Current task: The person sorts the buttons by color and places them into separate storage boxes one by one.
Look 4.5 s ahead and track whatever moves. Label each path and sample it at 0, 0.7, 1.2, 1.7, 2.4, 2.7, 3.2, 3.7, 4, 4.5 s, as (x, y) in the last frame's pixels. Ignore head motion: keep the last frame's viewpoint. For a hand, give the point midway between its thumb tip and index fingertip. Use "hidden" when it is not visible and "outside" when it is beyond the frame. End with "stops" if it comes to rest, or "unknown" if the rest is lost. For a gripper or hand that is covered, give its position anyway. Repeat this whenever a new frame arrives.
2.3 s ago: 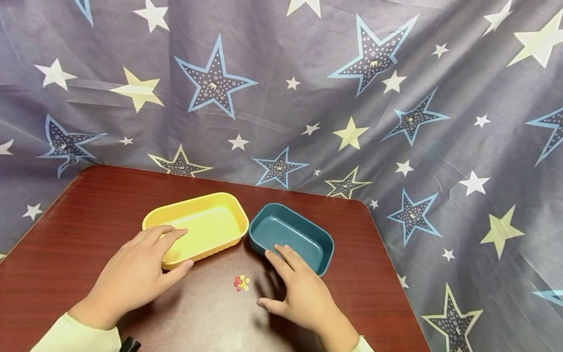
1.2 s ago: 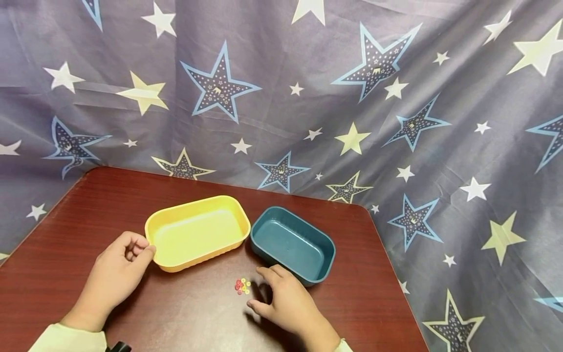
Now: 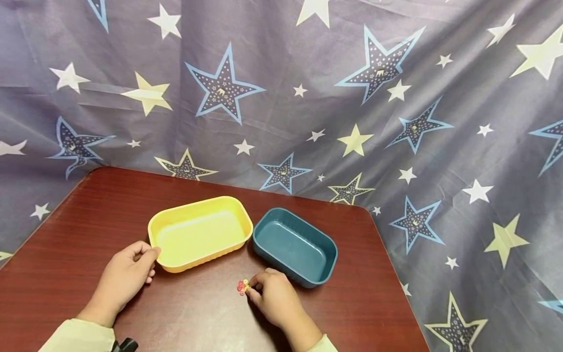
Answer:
small yellow button: hidden (246, 284) (244, 279) (243, 245) (230, 223) hidden hidden hidden hidden hidden
right hand: (240, 290) (241, 289) (241, 283) (238, 247) (223, 225) (223, 226) (231, 233) (243, 265) (245, 286) (245, 296)

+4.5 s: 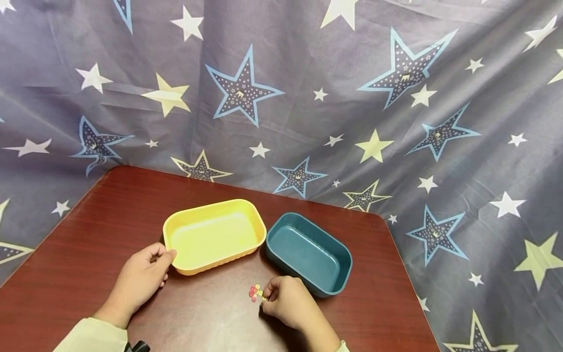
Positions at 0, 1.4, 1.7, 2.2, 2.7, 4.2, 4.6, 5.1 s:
small yellow button: hidden (262, 300) (263, 298) (265, 278) (261, 236) hidden hidden hidden
right hand: (258, 302) (258, 307) (259, 302) (257, 278) (253, 235) (251, 248) (254, 283) (255, 298)

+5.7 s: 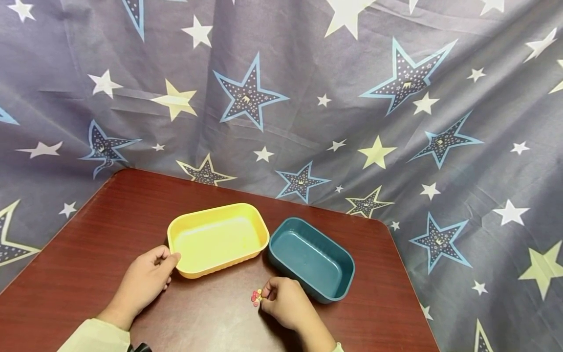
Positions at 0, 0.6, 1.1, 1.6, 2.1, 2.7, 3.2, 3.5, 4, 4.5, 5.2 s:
small yellow button: (261, 298) (261, 298) (264, 298) (264, 297) (263, 296) (262, 296) (262, 296) (262, 294) (257, 280) (256, 243) (251, 221)
right hand: (256, 302) (256, 303) (260, 301) (260, 299) (259, 298) (258, 298) (258, 297) (256, 295) (251, 279) (251, 245) (244, 225)

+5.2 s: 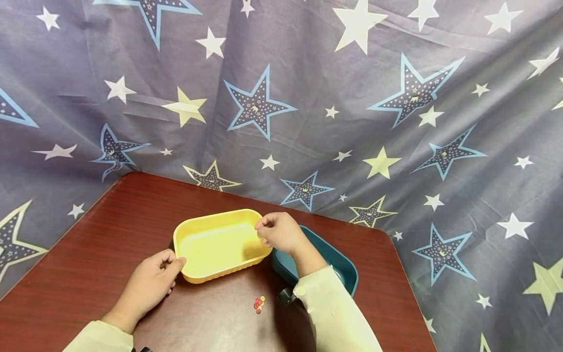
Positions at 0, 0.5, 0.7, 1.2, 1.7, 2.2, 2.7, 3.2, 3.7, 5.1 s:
small red button: (258, 300) (258, 300) (258, 300) (258, 300) (258, 300) (258, 300) (259, 300) (260, 300) (259, 297) (294, 247)
right hand: (249, 231) (252, 232) (255, 239) (256, 275) (252, 301) (253, 302) (254, 302) (256, 303) (256, 298) (287, 249)

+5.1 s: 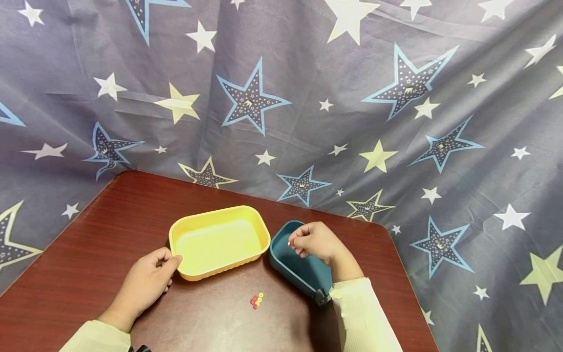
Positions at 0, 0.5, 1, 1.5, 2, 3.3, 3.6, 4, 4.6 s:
small red button: (290, 242) (285, 247) (280, 252) stops
small yellow button: (261, 294) (261, 294) (261, 294) (261, 294) (261, 294) (258, 296) (256, 293) (257, 277) (259, 247)
right hand: (283, 244) (283, 242) (277, 253) (259, 287) (254, 294) (253, 299) (251, 293) (251, 277) (252, 248)

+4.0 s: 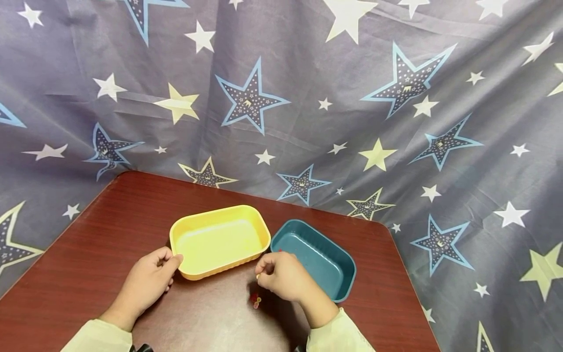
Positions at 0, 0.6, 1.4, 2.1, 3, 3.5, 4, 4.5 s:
small yellow button: (258, 277) (260, 246) (253, 223) hidden hidden hidden hidden hidden
right hand: (252, 277) (252, 248) (244, 223) (253, 233) (254, 292) (254, 299) stops

